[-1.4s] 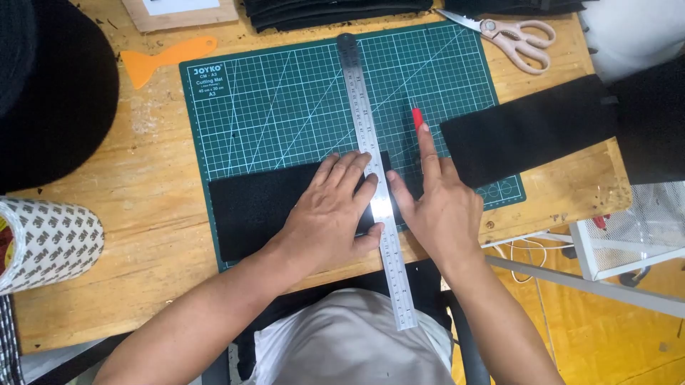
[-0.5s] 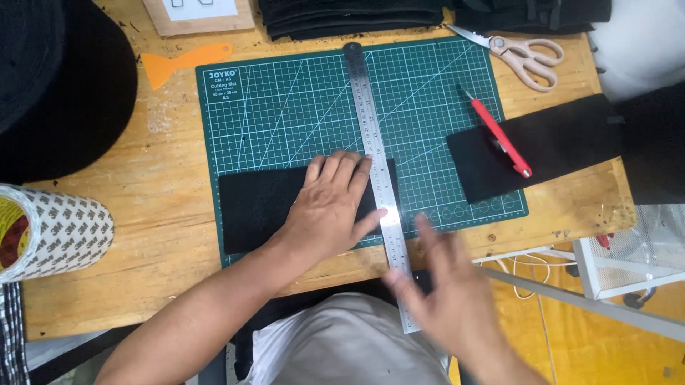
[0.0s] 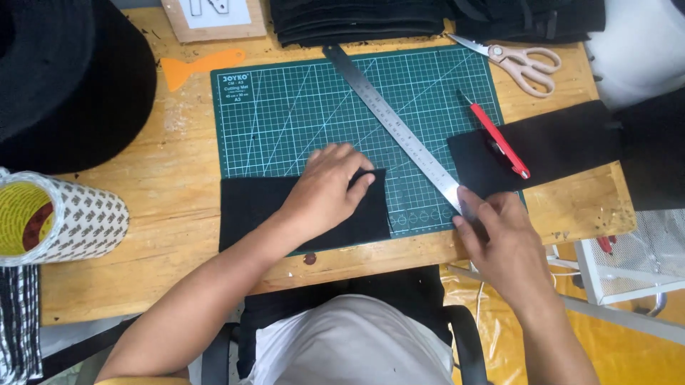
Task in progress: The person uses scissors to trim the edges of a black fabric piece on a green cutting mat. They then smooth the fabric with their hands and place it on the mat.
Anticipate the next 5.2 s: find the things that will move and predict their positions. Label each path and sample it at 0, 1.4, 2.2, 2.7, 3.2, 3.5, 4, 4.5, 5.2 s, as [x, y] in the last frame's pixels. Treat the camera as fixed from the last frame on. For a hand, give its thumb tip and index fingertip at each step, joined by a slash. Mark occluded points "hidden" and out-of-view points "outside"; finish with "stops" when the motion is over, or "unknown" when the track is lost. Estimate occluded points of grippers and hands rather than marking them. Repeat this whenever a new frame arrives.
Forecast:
black fabric piece: [280, 207] [278, 208] [278, 211] [277, 208] [278, 207] [283, 208] [273, 205] [270, 207] [255, 216]
beige-handled scissors: [499, 53] [499, 53] [499, 53] [499, 53] [499, 53] [498, 52] [496, 64] [529, 46] [418, 187]
left hand: [368, 181]/[370, 170] [346, 160]/[354, 163] [346, 158]/[350, 162] [340, 149]/[347, 147] [341, 150]/[348, 145] [349, 156]/[356, 158] [350, 160]/[356, 167] [348, 159]/[356, 165] [355, 172]/[368, 171]
right hand: [460, 222]/[461, 198] [377, 160]/[368, 155] [384, 164]/[375, 146] [379, 177]/[371, 151] [431, 127]/[425, 119] [530, 80]/[534, 50] [515, 96]/[524, 58] [557, 79]/[538, 70] [438, 268]/[413, 192]

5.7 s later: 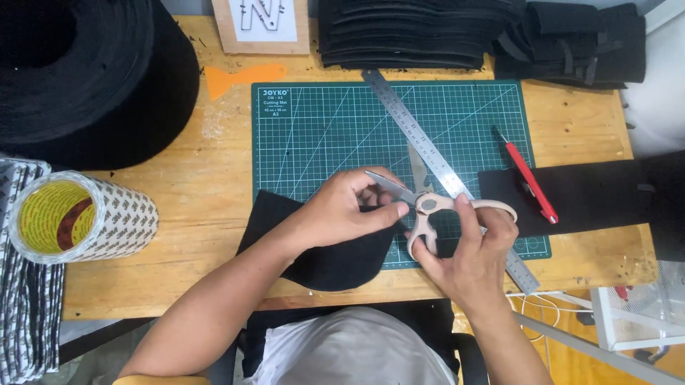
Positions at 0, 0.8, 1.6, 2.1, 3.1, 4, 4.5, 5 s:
black fabric piece: [321, 252] [329, 254] [333, 233] stops
beige-handled scissors: [428, 203] [419, 210] [464, 230] [463, 238] [445, 259] [422, 261] [422, 263] [427, 270]
left hand: [399, 212]/[407, 193] [397, 202]/[398, 198] [385, 168]/[401, 183] [439, 258]/[449, 241] [439, 267]/[440, 269] [417, 270]/[405, 275] [416, 272]/[394, 276] [417, 279]/[416, 285]
right hand: [417, 234]/[459, 194] [421, 231]/[453, 209] [457, 245]/[503, 233] [435, 262]/[498, 244] [467, 272]/[481, 232] [432, 254]/[441, 250] [433, 246]/[439, 252] [544, 250]/[528, 265]

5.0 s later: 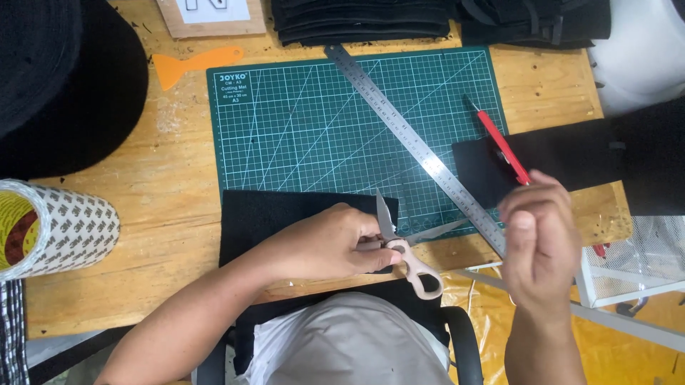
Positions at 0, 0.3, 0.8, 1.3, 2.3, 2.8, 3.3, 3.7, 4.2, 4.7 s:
beige-handled scissors: [397, 247] [400, 253] [402, 244] [403, 241] [409, 259] [407, 259] [409, 259] [407, 254] [403, 227] [398, 208]
left hand: [395, 258]/[395, 264] [399, 265]/[391, 272] [402, 256]/[401, 258] [405, 255]/[381, 258] [404, 273]/[390, 276] [404, 271]/[389, 277] [404, 270]/[387, 281] [399, 268]/[386, 271] [400, 241]/[407, 239] [396, 221]/[400, 224]
right hand: [518, 216]/[505, 232] [527, 229]/[498, 231] [423, 239]/[429, 234] [424, 228]/[422, 227] [435, 223]/[425, 229] [405, 253]/[412, 216] [413, 225]/[408, 218] [510, 209]/[496, 208] [519, 285]/[503, 299] [499, 287]/[482, 282]

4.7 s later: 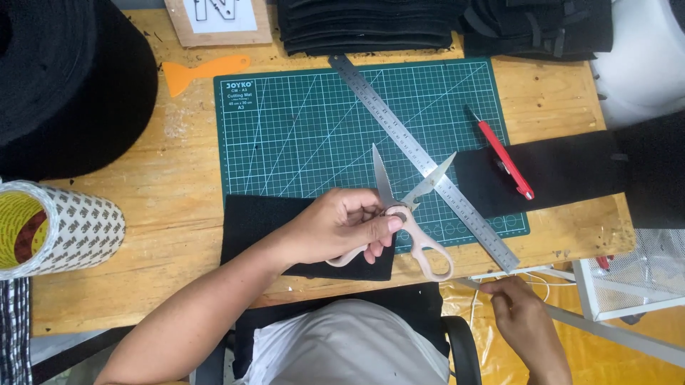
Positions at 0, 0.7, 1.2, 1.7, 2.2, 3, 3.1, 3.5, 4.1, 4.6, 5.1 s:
black fabric piece: [287, 218] [287, 218] [287, 218] [287, 218] [287, 218] [287, 218] [287, 218] [287, 218] [287, 218] [295, 232] [326, 261]
beige-handled scissors: [398, 214] [396, 205] [412, 205] [425, 216] [449, 220] [505, 259] [509, 266] [500, 266] [507, 262] [490, 252] [456, 248]
left hand: [395, 227]/[400, 230] [392, 220]/[398, 220] [400, 228]/[409, 224] [426, 251]/[423, 215] [465, 266]/[444, 213] [469, 247]/[455, 269] [466, 248]/[459, 240] [509, 253]/[497, 238] [457, 196]/[450, 219] [393, 241]/[371, 213] [375, 200]/[374, 195]
right hand: [500, 296]/[484, 290] [477, 284]/[477, 287] [499, 307]/[502, 289] [499, 303]/[519, 270] [464, 308]/[461, 224] [521, 343]/[499, 252] [528, 350]/[510, 260] [506, 346]/[503, 252] [523, 345]/[508, 256] [500, 316]/[480, 246] [464, 308]/[449, 244]

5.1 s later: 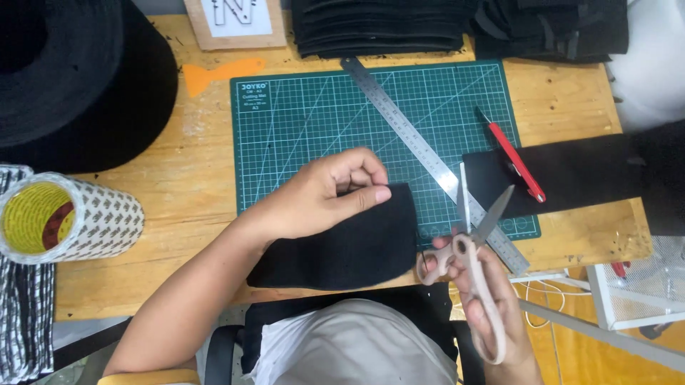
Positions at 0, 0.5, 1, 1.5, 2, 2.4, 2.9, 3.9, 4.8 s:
black fabric piece: [334, 248] [312, 239] [312, 246] [312, 245] [314, 253] [313, 251] [309, 260] [310, 263] [311, 265]
beige-handled scissors: [463, 245] [411, 283] [396, 258] [399, 253] [399, 240] [399, 239] [401, 248] [398, 240] [394, 248]
left hand: [384, 195]/[382, 191] [358, 176]/[350, 174] [362, 183]/[352, 181] [362, 181]/[352, 181] [368, 189]/[358, 189] [365, 188]/[356, 184] [362, 212]/[376, 207] [369, 218]/[367, 220] [371, 215]/[348, 230]
right hand: [470, 303]/[457, 242] [426, 344]/[413, 277] [403, 320]/[391, 255] [412, 316]/[398, 249] [403, 300]/[399, 238] [410, 299]/[398, 240] [412, 300]/[392, 244] [404, 294]/[392, 240] [397, 296]/[384, 259]

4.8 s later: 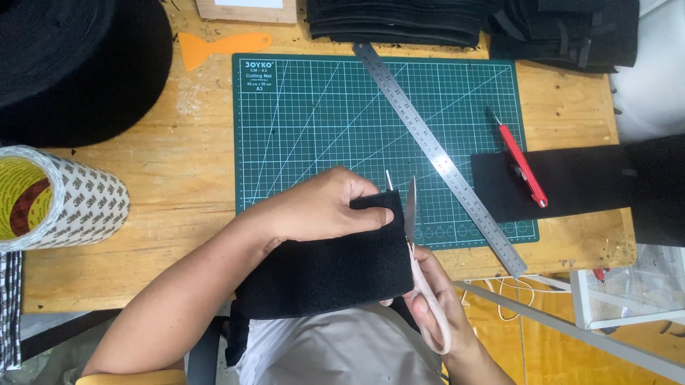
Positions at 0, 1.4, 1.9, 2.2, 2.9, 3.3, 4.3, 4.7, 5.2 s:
left hand: [391, 215]/[366, 230] [387, 226]/[357, 236] [387, 225]/[359, 235] [390, 229]/[351, 234] [390, 231]/[360, 240] [389, 231]/[363, 242] [390, 237]/[374, 250] [392, 238]/[367, 249] [393, 238]/[380, 252]

